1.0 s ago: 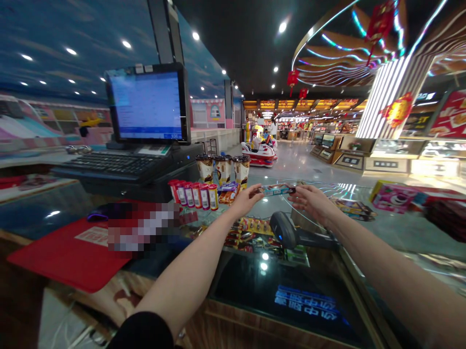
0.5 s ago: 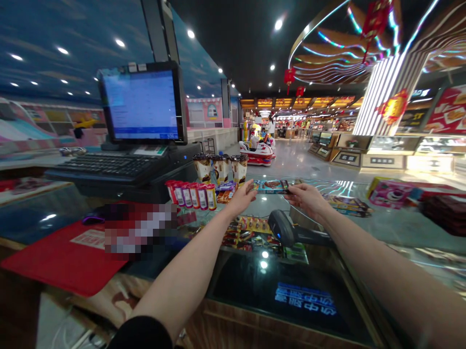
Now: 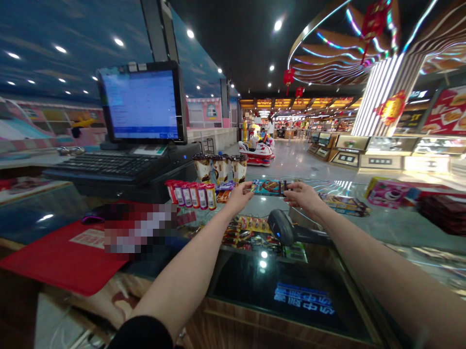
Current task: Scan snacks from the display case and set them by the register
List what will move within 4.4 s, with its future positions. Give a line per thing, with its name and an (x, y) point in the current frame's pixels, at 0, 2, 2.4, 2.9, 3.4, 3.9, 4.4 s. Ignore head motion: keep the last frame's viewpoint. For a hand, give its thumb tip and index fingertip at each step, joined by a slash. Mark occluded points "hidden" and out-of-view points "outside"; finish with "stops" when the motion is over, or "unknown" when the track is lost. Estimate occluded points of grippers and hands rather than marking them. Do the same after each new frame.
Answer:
blue snack bar: (269, 187) (267, 202) (266, 203) (267, 198) (267, 192) (268, 189) (262, 185)
left hand: (254, 194)/(254, 183) (252, 209)/(263, 200) (251, 208)/(260, 203) (253, 204)/(260, 197) (253, 204)/(261, 194) (253, 199)/(260, 199) (252, 192)/(255, 192)
right hand: (283, 194)/(287, 189) (278, 193)/(279, 206) (279, 194)/(275, 207) (276, 195)/(276, 206) (277, 194)/(277, 203) (277, 196)/(274, 196) (268, 193)/(267, 190)

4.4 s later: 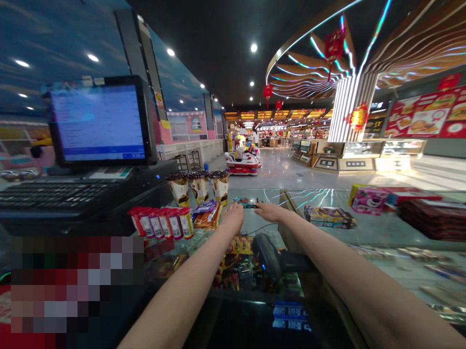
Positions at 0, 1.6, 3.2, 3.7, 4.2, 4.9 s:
yellow-brown snack bar: (329, 214) (329, 214) (326, 209) (329, 209) (324, 207) (285, 203)
left hand: (237, 212)/(241, 211) (250, 214)/(257, 210) (325, 212)/(311, 218) (330, 214)/(319, 217) (318, 209)/(315, 208) (277, 206)/(273, 199)

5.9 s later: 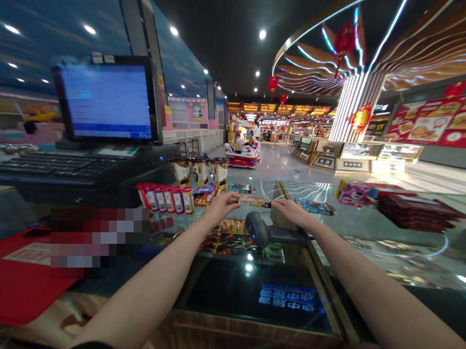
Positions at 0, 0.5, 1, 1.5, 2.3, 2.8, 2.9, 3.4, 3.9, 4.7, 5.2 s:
yellow-brown snack bar: (253, 202) (252, 202) (251, 202) (251, 202) (250, 202) (249, 202) (249, 202) (250, 203) (250, 203) (250, 199) (247, 188)
left hand: (239, 206)/(241, 200) (238, 208)/(239, 202) (237, 207)/(238, 201) (237, 206)/(238, 199) (236, 206)/(238, 199) (236, 206)/(238, 199) (236, 206)/(238, 199) (236, 207)/(238, 200) (235, 208)/(238, 199) (235, 203)/(239, 195) (231, 199)/(230, 180)
right hand: (271, 203)/(268, 211) (281, 244)/(269, 221) (279, 241)/(269, 224) (281, 240)/(267, 223) (280, 241)/(267, 224) (283, 251)/(270, 228) (283, 253)/(270, 229) (279, 227)/(271, 221) (272, 207)/(270, 209) (265, 202)/(263, 206) (263, 191)/(260, 195)

